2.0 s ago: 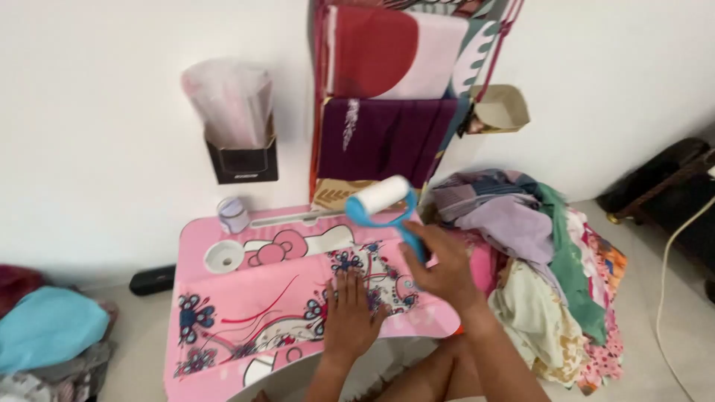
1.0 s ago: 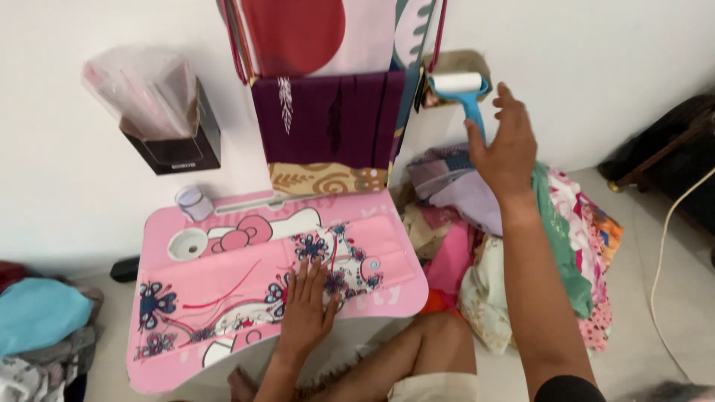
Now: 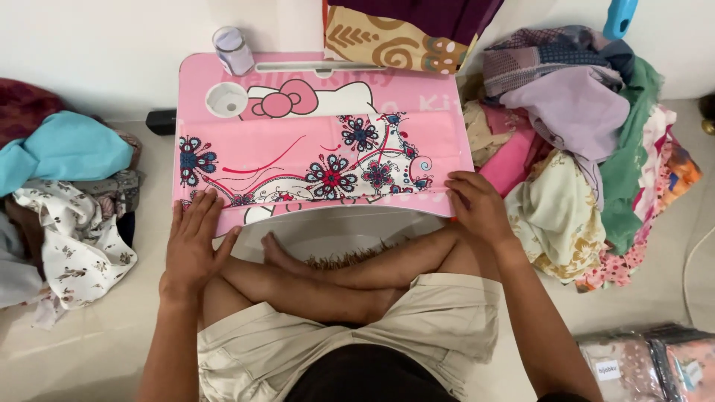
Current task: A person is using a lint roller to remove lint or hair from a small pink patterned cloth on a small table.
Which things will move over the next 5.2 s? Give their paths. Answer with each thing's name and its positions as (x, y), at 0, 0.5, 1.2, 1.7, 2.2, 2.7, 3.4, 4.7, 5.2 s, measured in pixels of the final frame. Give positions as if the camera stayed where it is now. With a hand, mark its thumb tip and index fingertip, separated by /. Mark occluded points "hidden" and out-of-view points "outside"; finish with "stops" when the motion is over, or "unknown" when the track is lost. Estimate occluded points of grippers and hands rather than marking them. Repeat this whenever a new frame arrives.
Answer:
pink floral cloth: (318, 163) (321, 176) (323, 177) (326, 187) (327, 185) (332, 199) (332, 185) (333, 189) (337, 199)
left hand: (240, 227)/(222, 200) (204, 227)/(203, 218) (203, 233)/(200, 221) (194, 238)/(198, 235) (187, 239)/(194, 237) (136, 215)/(133, 212) (182, 139)/(183, 132) (332, 160)/(326, 150) (337, 161)/(333, 154)
right hand: (450, 192)/(447, 186) (441, 221)/(446, 207) (443, 221)/(446, 208) (456, 221)/(452, 217) (466, 214)/(460, 210) (510, 184)/(514, 175) (455, 123)/(460, 117) (345, 156)/(349, 147) (347, 155)/(348, 151)

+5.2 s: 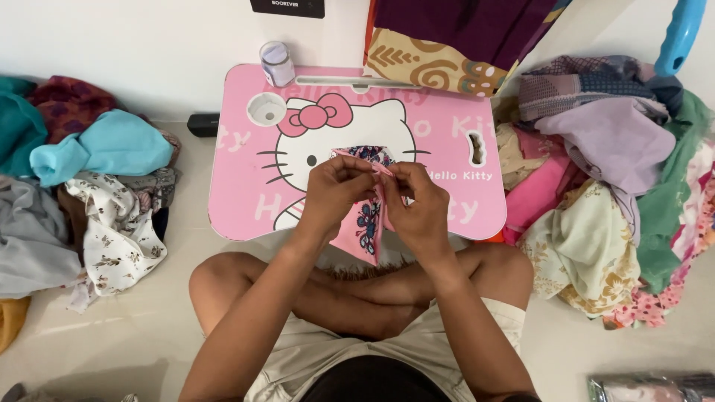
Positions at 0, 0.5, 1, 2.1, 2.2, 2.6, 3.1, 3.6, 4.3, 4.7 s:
pink floral cloth: (366, 212) (367, 214) (369, 211) (396, 200) (391, 181) (381, 230) (372, 179) (363, 170) stops
left hand: (377, 178)/(372, 170) (381, 173)/(375, 167) (371, 174)/(375, 171) (322, 133)/(331, 126) (297, 143)/(311, 125) (264, 190)/(282, 179) (307, 135)/(306, 143) (318, 129)/(318, 121) (347, 169)/(330, 134) (328, 205)/(326, 180)
right hand: (389, 174)/(390, 170) (386, 181)/(389, 160) (394, 194)/(397, 177) (470, 222)/(475, 212) (476, 218)/(492, 204) (489, 224)/(513, 210) (429, 141)/(432, 126) (415, 147)/(414, 129) (400, 155)/(398, 134) (430, 208)/(425, 193)

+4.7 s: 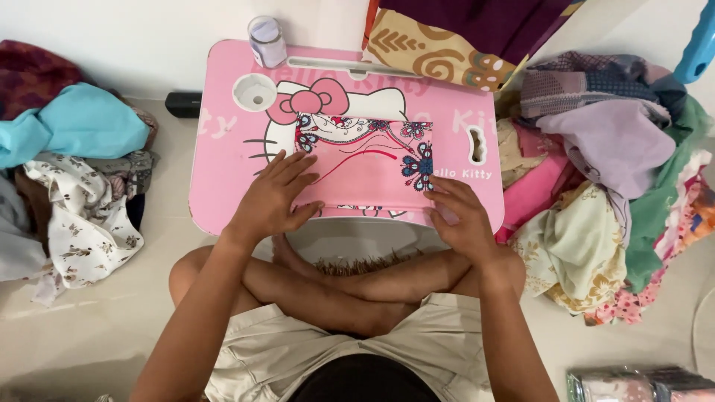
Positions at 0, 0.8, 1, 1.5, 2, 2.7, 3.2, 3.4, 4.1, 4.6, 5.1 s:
blue lint roller: (700, 42) (700, 42) (700, 42) (700, 42) (700, 42) (700, 42) (700, 42) outside (375, 208) (299, 145) (351, 141)
pink floral cloth: (363, 164) (364, 166) (364, 164) (363, 159) (369, 153) (380, 149) stops
left hand: (321, 203)/(319, 177) (302, 204)/(299, 198) (333, 172)/(333, 154) (350, 163)/(326, 136) (319, 166)/(308, 157) (373, 230)/(370, 217) (407, 170)/(413, 152) (389, 193)/(397, 177) (359, 244)/(369, 227) stops
right hand: (428, 209)/(424, 194) (432, 209)/(429, 199) (392, 187)/(395, 164) (388, 164)/(390, 136) (383, 175)/(393, 166) (429, 214)/(436, 187) (686, 91)/outside (694, 12)/outside (414, 222)/(408, 197) (342, 156)/(332, 138) (395, 155)/(387, 137)

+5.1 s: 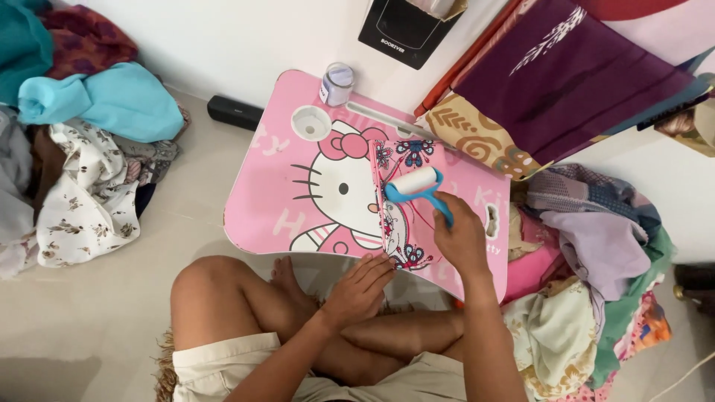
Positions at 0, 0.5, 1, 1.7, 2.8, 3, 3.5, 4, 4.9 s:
blue lint roller: (422, 193) (420, 171) (421, 221) (448, 245) (451, 182) (443, 156) (439, 212) (398, 175) (418, 235)
left hand: (384, 283)/(398, 268) (380, 284)/(397, 272) (382, 281)/(397, 268) (401, 282)/(406, 268) (432, 307)/(453, 265) (432, 305)/(457, 263) (429, 308)/(437, 272) (429, 304)/(430, 271) (427, 299)/(420, 272)
right hand: (437, 211)/(433, 194) (433, 191)/(432, 172) (435, 238)/(431, 221) (460, 267)/(459, 246) (451, 204)/(452, 187) (445, 177)/(446, 161) (449, 234)/(446, 211) (408, 194)/(404, 177) (430, 256)/(427, 234)

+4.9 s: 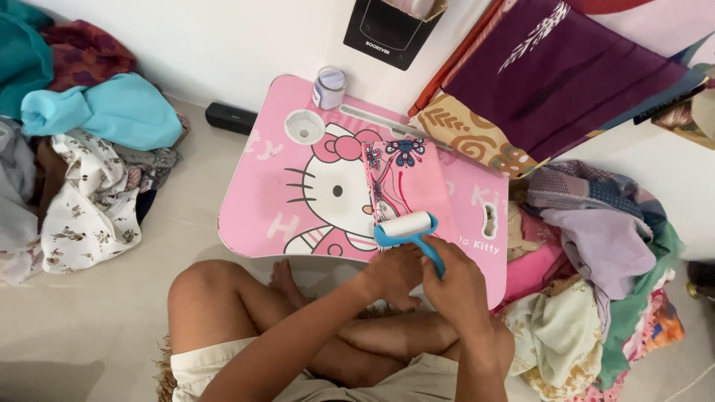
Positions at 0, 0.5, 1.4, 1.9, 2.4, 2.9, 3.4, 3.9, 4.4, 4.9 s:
blue lint roller: (412, 238) (394, 200) (374, 159) (375, 159) (408, 242) (388, 190) (379, 168) (372, 156) (400, 179) (420, 186)
left hand: (426, 301)/(419, 274) (427, 309)/(411, 284) (429, 302)/(420, 277) (428, 304)/(434, 272) (424, 306)/(416, 275) (425, 303)/(429, 272) (427, 304)/(430, 271) (426, 302)/(422, 274) (419, 302)/(442, 266) (419, 302)/(444, 265)
right hand: (425, 258)/(422, 236) (405, 220)/(402, 204) (388, 177)/(383, 160) (389, 178)/(383, 160) (420, 261)/(416, 240) (399, 207)/(395, 189) (390, 186)/(386, 169) (385, 172)/(380, 157) (414, 201)/(411, 181) (429, 205)/(427, 189)

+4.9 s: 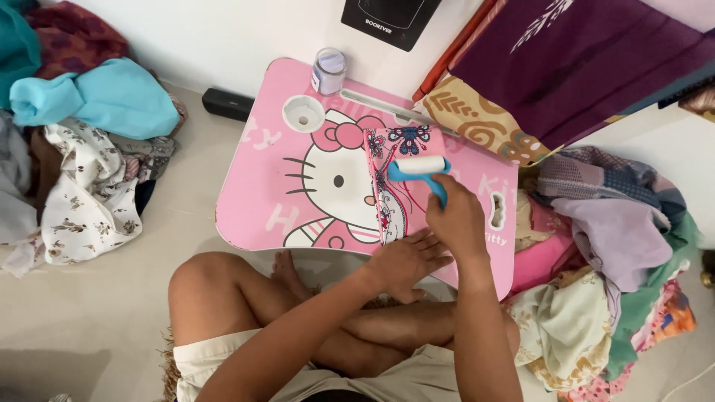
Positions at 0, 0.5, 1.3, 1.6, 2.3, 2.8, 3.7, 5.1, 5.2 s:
blue lint roller: (425, 176) (412, 135) (444, 181) (444, 196) (426, 133) (455, 196) (414, 212) (400, 234) (404, 245)
left hand: (423, 296)/(449, 259) (422, 295)/(449, 257) (420, 294)/(449, 258) (420, 293)/(447, 257) (421, 295)/(450, 258) (427, 186)/(432, 161) (395, 160)/(399, 136) (390, 164)/(394, 137) (389, 164)/(394, 137)
right hand: (433, 197)/(432, 180) (422, 152)/(419, 138) (456, 206)/(456, 183) (454, 217)/(452, 197) (434, 150)/(432, 132) (468, 216)/(466, 192) (424, 237)/(427, 211) (412, 259)/(409, 233) (417, 272)/(413, 244)

